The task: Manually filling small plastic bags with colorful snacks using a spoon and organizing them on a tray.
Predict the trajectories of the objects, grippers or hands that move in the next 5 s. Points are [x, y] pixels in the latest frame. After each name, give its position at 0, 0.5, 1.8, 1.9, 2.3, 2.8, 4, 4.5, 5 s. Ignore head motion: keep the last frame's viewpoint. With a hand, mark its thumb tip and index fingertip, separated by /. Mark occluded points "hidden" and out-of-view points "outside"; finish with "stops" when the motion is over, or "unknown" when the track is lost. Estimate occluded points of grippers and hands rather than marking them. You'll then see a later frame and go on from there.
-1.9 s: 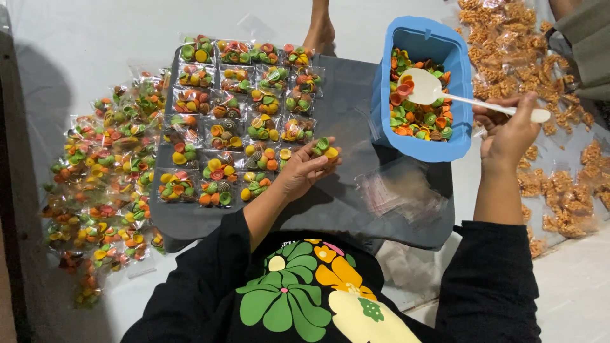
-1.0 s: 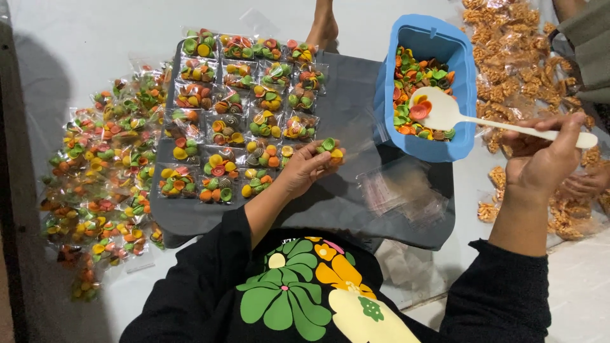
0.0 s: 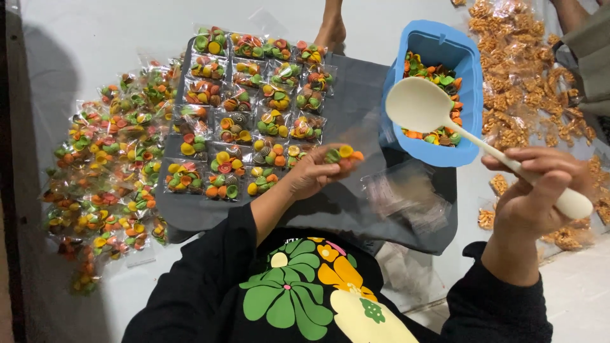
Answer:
white plastic spoon: [472, 139] [449, 115] [433, 104] stops
small clear snack bag: [344, 153] [333, 148] [346, 174] [347, 174] [350, 177] [345, 188] [345, 189] [339, 192] [337, 189]
left hand: [334, 166]/[343, 142] [331, 159]/[337, 141] [344, 174]/[349, 160] [347, 173]/[349, 165] [350, 175]/[351, 168] [336, 178]/[340, 173] [336, 184]/[340, 175] [330, 180]/[339, 173] [338, 204]/[339, 171]
right hand: [558, 170]/[534, 163] [469, 135]/[477, 136] [346, 176]/[352, 170] [346, 175]/[351, 170] [363, 176]/[362, 170] [358, 186]/[360, 177] [356, 184]/[358, 181] [358, 189]/[357, 187] [359, 188]/[351, 190]

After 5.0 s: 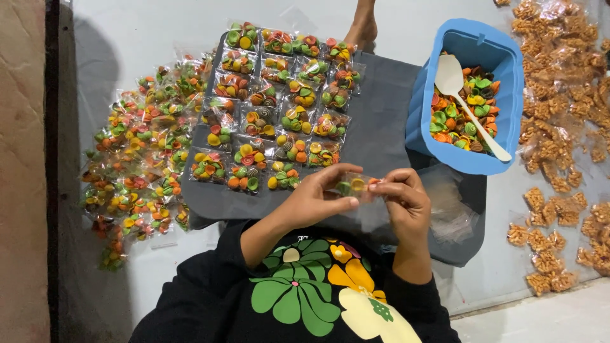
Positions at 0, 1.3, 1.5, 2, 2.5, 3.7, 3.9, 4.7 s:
small clear snack bag: [357, 188] [353, 183] [350, 181] [393, 66] [399, 49] [376, 68] [371, 67] [366, 64]
left hand: [358, 203]/[361, 170] [352, 192]/[345, 156] [344, 186]/[336, 156] [316, 191]/[311, 163] [189, 89]/[179, 64] [222, 45]/[222, 45] [223, 41]/[227, 40] [240, 32]/[226, 21]
right hand: [381, 189]/[372, 190] [365, 187]/[377, 163] [356, 200]/[380, 166] [399, 77]/[413, 59] [410, 58]/[419, 42] [387, 74]/[387, 59] [379, 73]/[380, 63] [359, 71]/[374, 58]

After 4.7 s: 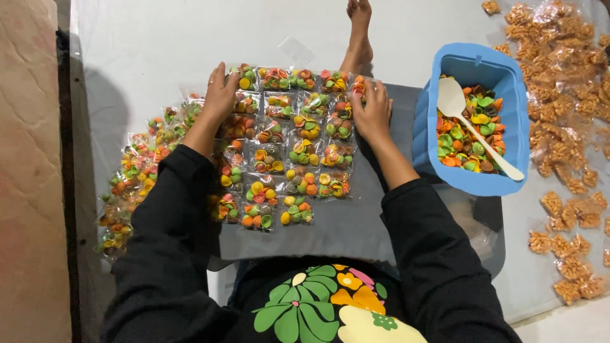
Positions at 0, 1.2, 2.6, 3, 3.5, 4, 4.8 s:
stack of empty clear bags: [469, 221] [438, 226] [442, 232] [419, 226] [419, 225] [457, 231] [435, 224]
left hand: [236, 73]/[222, 63] [355, 248]/[366, 218] [360, 245]/[365, 214] [369, 236]/[366, 210] [356, 216]/[361, 207] [382, 218]/[397, 185] [397, 217]/[401, 205]
right hand: [353, 95]/[368, 79] [396, 220]/[420, 204] [455, 255]/[449, 228] [415, 221]/[390, 215] [441, 224]/[414, 213] [514, 243]/[489, 221] [497, 232]/[470, 222]

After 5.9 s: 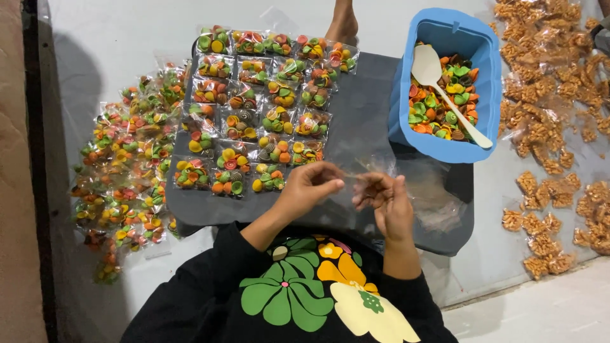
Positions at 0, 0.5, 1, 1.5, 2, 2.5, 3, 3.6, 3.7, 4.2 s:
small clear snack bag: [351, 179] [340, 187] [318, 181] [319, 183] [336, 185] [338, 182] [334, 180] [345, 200] [345, 201] [350, 192]
left hand: [343, 186]/[342, 175] [341, 184]/[341, 170] [320, 168]/[314, 164] [323, 175]/[315, 172] [336, 189]/[327, 183] [316, 174]/[318, 175] [307, 186]/[322, 155] [352, 222]/[355, 171] [355, 224]/[359, 171] [347, 206]/[357, 172]
right hand: [403, 176]/[360, 179] [346, 201]/[346, 203] unknown

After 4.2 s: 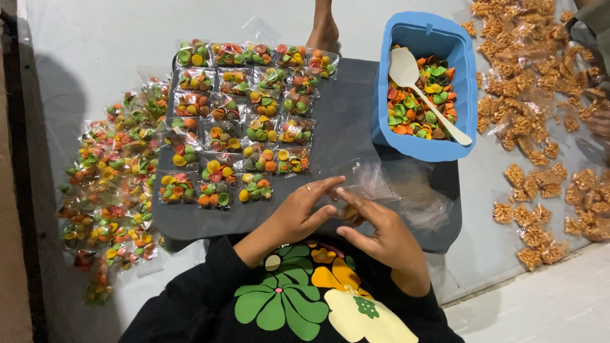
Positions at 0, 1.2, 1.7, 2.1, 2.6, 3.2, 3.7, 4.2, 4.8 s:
white plastic spoon: [425, 97] [425, 97] [425, 97] [432, 99] [428, 97] [481, 68] [481, 87] [470, 85] [482, 90]
small clear snack bag: [338, 195] [349, 185] [337, 166] [337, 163] stops
left hand: [335, 209]/[344, 176] [345, 203]/[354, 167] [323, 157]/[350, 158] [320, 158]/[348, 156] [317, 159]/[344, 158] [319, 160]/[346, 159] stops
right hand: [339, 232]/[338, 192] [357, 211]/[347, 189] [463, 165]/[475, 141] [485, 148]/[483, 141] [456, 132]/[461, 117] [531, 34]/[526, 37] [529, 66]/[504, 77] [512, 69]/[495, 77] [533, 75]/[513, 83]

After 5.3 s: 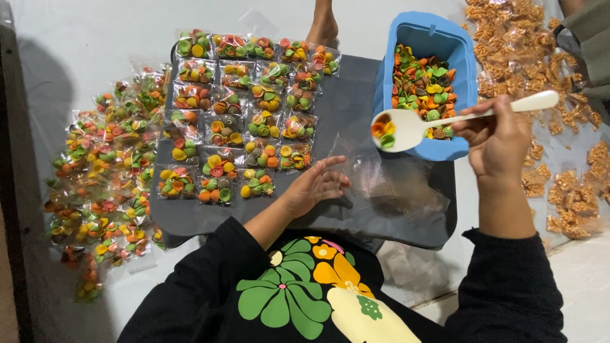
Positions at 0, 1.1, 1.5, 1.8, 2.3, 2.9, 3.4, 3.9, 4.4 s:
white plastic spoon: [456, 118] [380, 193] [381, 180] [391, 179] [390, 183] [386, 190] [510, 179] [507, 106] [475, 117]
small clear snack bag: [336, 162] [333, 193] [334, 189] [343, 174] [341, 173] [335, 169] [328, 165] [326, 170] [327, 172]
left hand: [320, 162]/[344, 159] [327, 176]/[354, 165] [315, 173]/[351, 160] [329, 176]/[344, 165] [331, 182]/[340, 158] [327, 177]/[335, 157] [325, 179]/[330, 154] [322, 176]/[332, 158] [322, 178]/[331, 160]
right hand: [505, 97]/[485, 109] [379, 199]/[362, 170] [378, 186]/[365, 171] [386, 181]/[374, 169] [391, 193]/[377, 175] [391, 198]/[374, 179] [513, 158]/[491, 144] [543, 98]/[538, 88] [512, 103]/[500, 99]

